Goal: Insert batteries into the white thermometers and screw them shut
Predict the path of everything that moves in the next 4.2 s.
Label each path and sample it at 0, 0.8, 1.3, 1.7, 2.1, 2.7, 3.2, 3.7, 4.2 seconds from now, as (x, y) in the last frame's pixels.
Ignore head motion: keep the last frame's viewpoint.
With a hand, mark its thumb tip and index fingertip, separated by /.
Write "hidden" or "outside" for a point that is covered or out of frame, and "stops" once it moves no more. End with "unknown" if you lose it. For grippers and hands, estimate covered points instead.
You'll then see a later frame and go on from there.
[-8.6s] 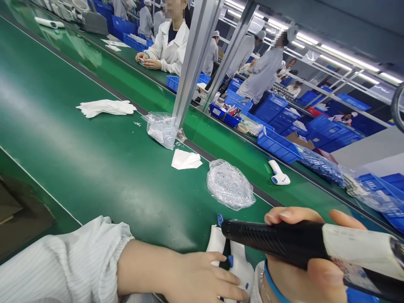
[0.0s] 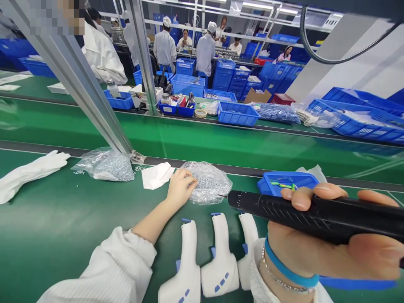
black electric screwdriver: (316, 215) (319, 251) (312, 252) (313, 252) (304, 255) (173, 236) (125, 239) (121, 242) (95, 244)
white and blue thermometer: (186, 271) (186, 271) (186, 271) (186, 271) (186, 271) (172, 270) stops
left hand: (196, 181)/(197, 183) (211, 195)/(207, 201) (213, 199)/(211, 205) (212, 201)/(209, 207) (209, 201)/(208, 208) (209, 300)/(217, 268) (210, 296)/(214, 269) (211, 294)/(219, 261) (210, 293)/(219, 262)

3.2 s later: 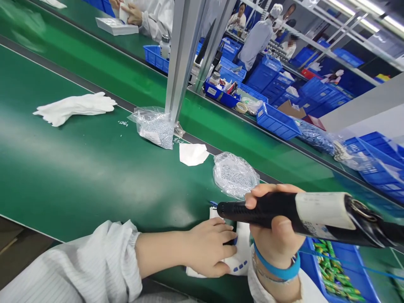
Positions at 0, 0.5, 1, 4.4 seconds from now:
black electric screwdriver: (300, 215) (282, 215) (273, 204) (287, 236)
white and blue thermometer: (211, 242) (211, 242) (210, 243) (275, 246)
left hand: (230, 271)/(234, 252) (232, 270)/(240, 247) (230, 269)/(241, 248) (241, 183)/(238, 160)
right hand: (277, 216)/(280, 190) (256, 218)/(265, 193) (252, 207)/(261, 185) (259, 195)/(255, 186)

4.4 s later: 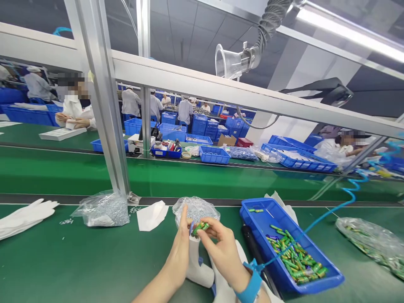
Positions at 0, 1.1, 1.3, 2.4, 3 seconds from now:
white and blue thermometer: (196, 265) (198, 267) (198, 269) (195, 280) (189, 275)
left hand: (184, 225)/(183, 205) (183, 230)/(183, 211) (184, 237)/(184, 214) (194, 275)/(184, 234) (197, 265)/(174, 227)
right hand: (198, 228)/(197, 221) (210, 223)/(200, 215) (199, 230)/(187, 227) (189, 265)/(181, 250) (173, 272)/(172, 252)

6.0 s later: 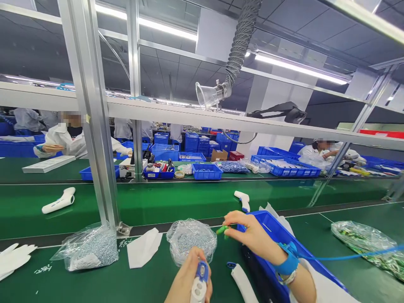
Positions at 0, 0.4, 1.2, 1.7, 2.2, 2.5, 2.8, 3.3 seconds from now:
white and blue thermometer: (199, 289) (200, 301) outside outside outside outside outside outside
pair of green batteries: (223, 230) (191, 289) (200, 302) outside outside (188, 297) (194, 295) hidden
right hand: (226, 230)/(226, 225) (198, 293)/(194, 278) (204, 302)/(196, 297) outside outside (209, 282)/(196, 247) (205, 267)/(189, 251) (191, 287)/(184, 279)

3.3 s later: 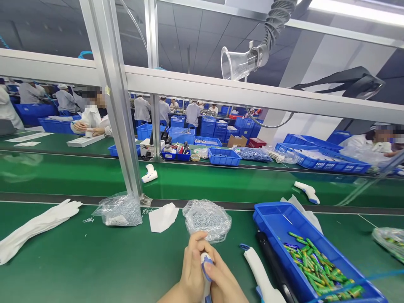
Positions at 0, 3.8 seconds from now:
white and blue thermometer: (264, 282) (230, 273)
left hand: (194, 248)/(207, 236) (220, 248)/(226, 248)
right hand: (207, 260)/(200, 251) (252, 226)/(250, 223)

